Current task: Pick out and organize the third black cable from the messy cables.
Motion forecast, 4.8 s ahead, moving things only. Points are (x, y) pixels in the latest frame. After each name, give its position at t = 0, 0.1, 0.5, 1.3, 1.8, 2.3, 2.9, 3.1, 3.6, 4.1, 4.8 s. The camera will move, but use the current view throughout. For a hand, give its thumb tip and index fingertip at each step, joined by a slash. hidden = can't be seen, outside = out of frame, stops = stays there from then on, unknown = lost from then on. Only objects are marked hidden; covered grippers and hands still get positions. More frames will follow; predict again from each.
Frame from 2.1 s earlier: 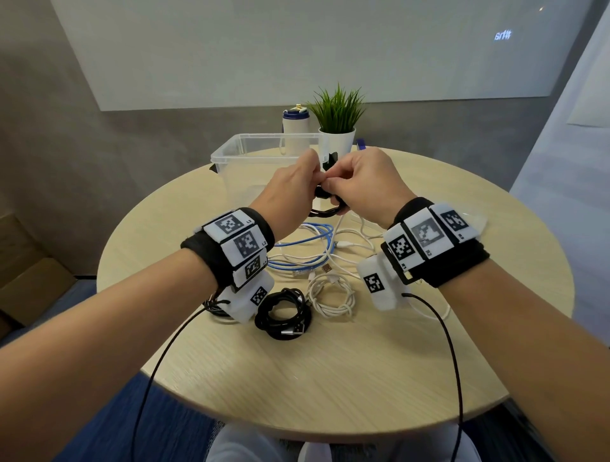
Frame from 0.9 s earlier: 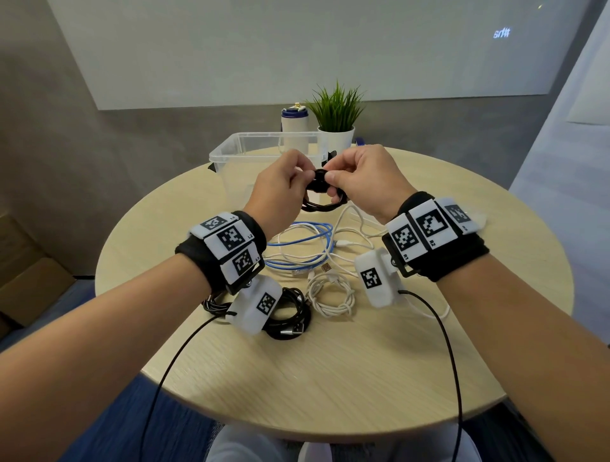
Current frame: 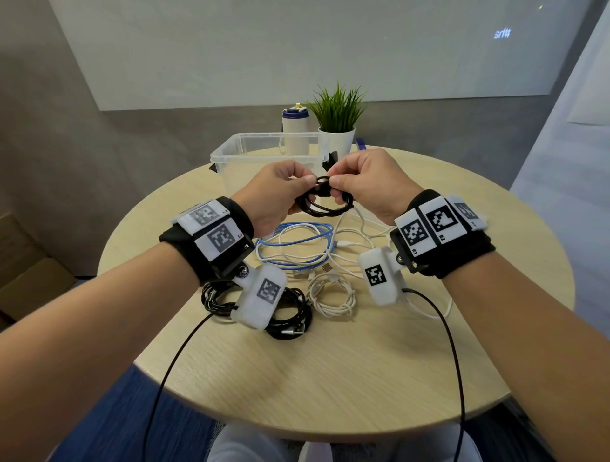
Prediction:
black USB cable: (324, 197) (324, 199) (323, 212) (313, 216) (322, 207) (311, 210) (304, 212) (310, 200) (319, 217) (312, 236) (304, 241)
left hand: (312, 179)/(314, 182) (310, 182)/(313, 182) (313, 189)/(331, 206) (292, 182)/(295, 184) (310, 183)/(314, 177) (290, 179)/(294, 183) (277, 189)/(283, 194) (278, 167)/(279, 174) (310, 199)/(314, 196) (304, 229)/(303, 218) (307, 238)/(305, 228)
right hand: (333, 181)/(327, 182) (332, 183)/(327, 184) (325, 195)/(317, 189) (323, 207)/(314, 203) (330, 193)/(324, 191) (322, 213)/(310, 199) (317, 212)/(297, 199) (322, 193)/(305, 186) (326, 205)/(313, 207) (316, 225)/(313, 218) (311, 230)/(308, 226)

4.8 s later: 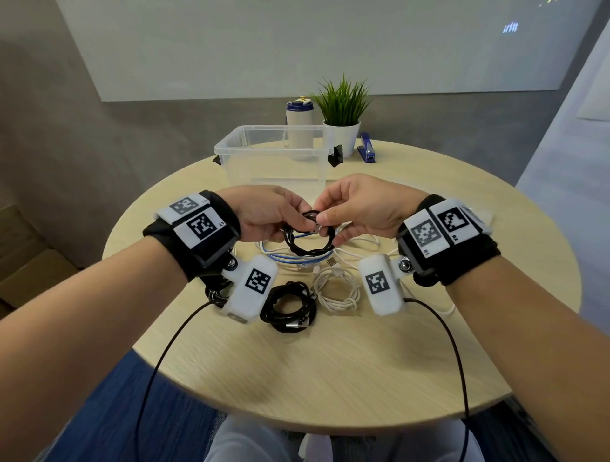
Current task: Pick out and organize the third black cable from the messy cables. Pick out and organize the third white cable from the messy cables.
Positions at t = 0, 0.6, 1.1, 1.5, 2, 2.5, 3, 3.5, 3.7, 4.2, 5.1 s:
black USB cable: (309, 234) (310, 225) (313, 222) (310, 215) (307, 203) (306, 214) (280, 246) (251, 270) (255, 272) (264, 257) (283, 261)
white USB cable: (307, 261) (307, 261) (307, 261) (307, 261) (307, 261) (307, 261) (307, 261) (307, 261) (307, 261) (283, 231) (308, 176)
left hand: (312, 232)/(311, 221) (311, 219)/(302, 211) (302, 213)/(315, 214) (306, 203)/(305, 203) (302, 196)/(297, 186) (304, 193)/(290, 196) (280, 233)/(281, 224) (248, 256)/(255, 258) (252, 256)/(259, 263) (262, 244)/(268, 254) (286, 178)/(279, 168)
right hand: (317, 223)/(314, 219) (316, 216)/(311, 210) (322, 209)/(318, 204) (320, 206)/(317, 199) (323, 187)/(316, 183) (319, 201)/(313, 197) (309, 230)/(310, 225) (308, 253)/(308, 245) (295, 256)/(294, 228) (311, 203)/(316, 210) (331, 154)/(331, 159)

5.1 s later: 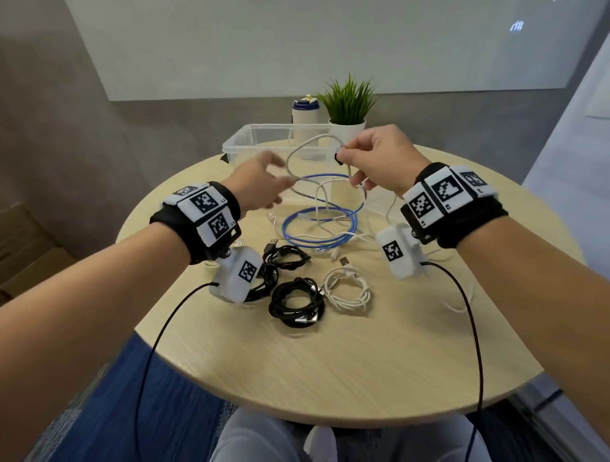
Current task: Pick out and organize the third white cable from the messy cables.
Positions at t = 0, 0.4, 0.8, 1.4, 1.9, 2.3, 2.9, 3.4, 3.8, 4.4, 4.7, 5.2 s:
white USB cable: (322, 171) (324, 142) (317, 135) (347, 150) (321, 122) (324, 163) (337, 130) (341, 165) (339, 178) (355, 143) (368, 175) (334, 164)
left hand: (294, 176)/(287, 166) (293, 113)/(303, 132) (277, 132)/(287, 136) (330, 145)/(332, 163) (257, 52)/(274, 65) (268, 143)/(266, 115) (292, 109)/(304, 126) (321, 201)/(331, 206) (327, 170)/(324, 187) (320, 213)/(325, 223) (322, 219)/(320, 227) (309, 133)/(314, 150)
right hand: (339, 151)/(339, 156) (342, 169)/(341, 177) (366, 149)/(359, 157) (346, 140)/(344, 144) (357, 189)/(358, 197) (370, 133)/(362, 148) (348, 178)/(350, 192) (388, 108)/(372, 121) (350, 164)/(340, 180) (374, 105)/(369, 126) (368, 126)/(358, 133) (340, 150)/(343, 176)

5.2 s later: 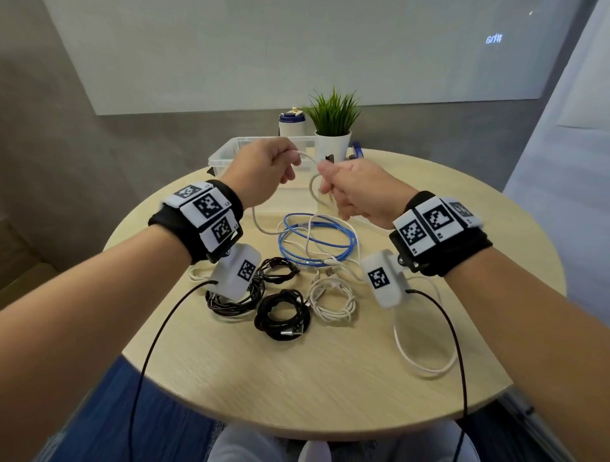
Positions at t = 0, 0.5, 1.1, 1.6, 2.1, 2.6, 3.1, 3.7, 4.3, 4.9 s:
white USB cable: (315, 178) (351, 156) (324, 166) (336, 159) (344, 187) (325, 174) (335, 165) (336, 182) (320, 192) (320, 173)
left hand: (291, 147)/(297, 163) (302, 217)/(300, 225) (313, 162)/(315, 166) (310, 189)/(319, 198) (310, 217)/(322, 224) (305, 186)/(308, 191) (312, 163)/(313, 165) (321, 147)/(338, 170) (315, 147)/(323, 167) (319, 180)/(325, 187)
right hand: (321, 163)/(325, 188) (367, 116)/(357, 128) (333, 154)/(333, 177) (354, 121)/(359, 151) (346, 135)/(338, 154) (328, 153)/(340, 179) (348, 120)/(354, 149) (337, 129)/(342, 163) (322, 169)/(319, 188) (331, 154)/(326, 161)

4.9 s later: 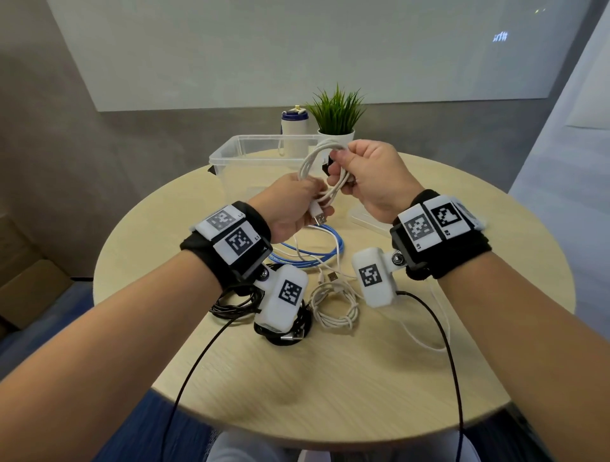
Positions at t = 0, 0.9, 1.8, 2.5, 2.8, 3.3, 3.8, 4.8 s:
white USB cable: (323, 173) (325, 184) (325, 192) (339, 186) (332, 191) (329, 191) (330, 181) (332, 187)
left hand: (322, 181)/(328, 188) (316, 141)/(318, 171) (324, 152)/(325, 179) (309, 167)/(308, 170) (290, 155)/(290, 161) (309, 171)/(302, 177) (329, 167)/(332, 183) (320, 196)/(310, 198)
right hand: (335, 154)/(329, 161) (334, 167)/(326, 176) (334, 151)/(334, 177) (343, 145)/(344, 168) (327, 150)/(339, 174) (332, 144)/(339, 174) (339, 139)/(335, 165) (339, 149)/(340, 170)

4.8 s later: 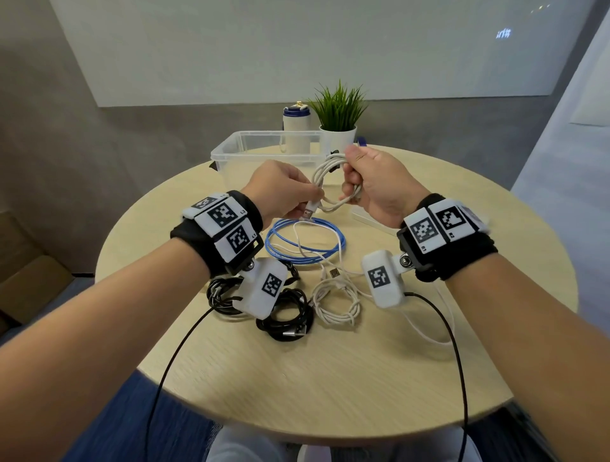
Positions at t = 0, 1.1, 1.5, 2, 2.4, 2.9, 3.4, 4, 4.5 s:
white USB cable: (335, 183) (339, 193) (350, 187) (354, 181) (350, 175) (346, 179) stops
left hand: (322, 192)/(313, 194) (326, 206)/(329, 205) (320, 195)/(320, 199) (323, 200)/(320, 207) (325, 174)/(331, 181) (325, 176)/(327, 179) (339, 201)/(329, 184) (337, 185)/(329, 173) (338, 173)/(335, 181)
right hand: (342, 145)/(343, 166) (336, 143)/(342, 167) (338, 144)/(349, 166) (353, 121)/(358, 155) (364, 116)/(362, 155) (357, 124)/(353, 164) (356, 124)/(349, 162) (360, 124)/(347, 158) (359, 124)/(353, 164)

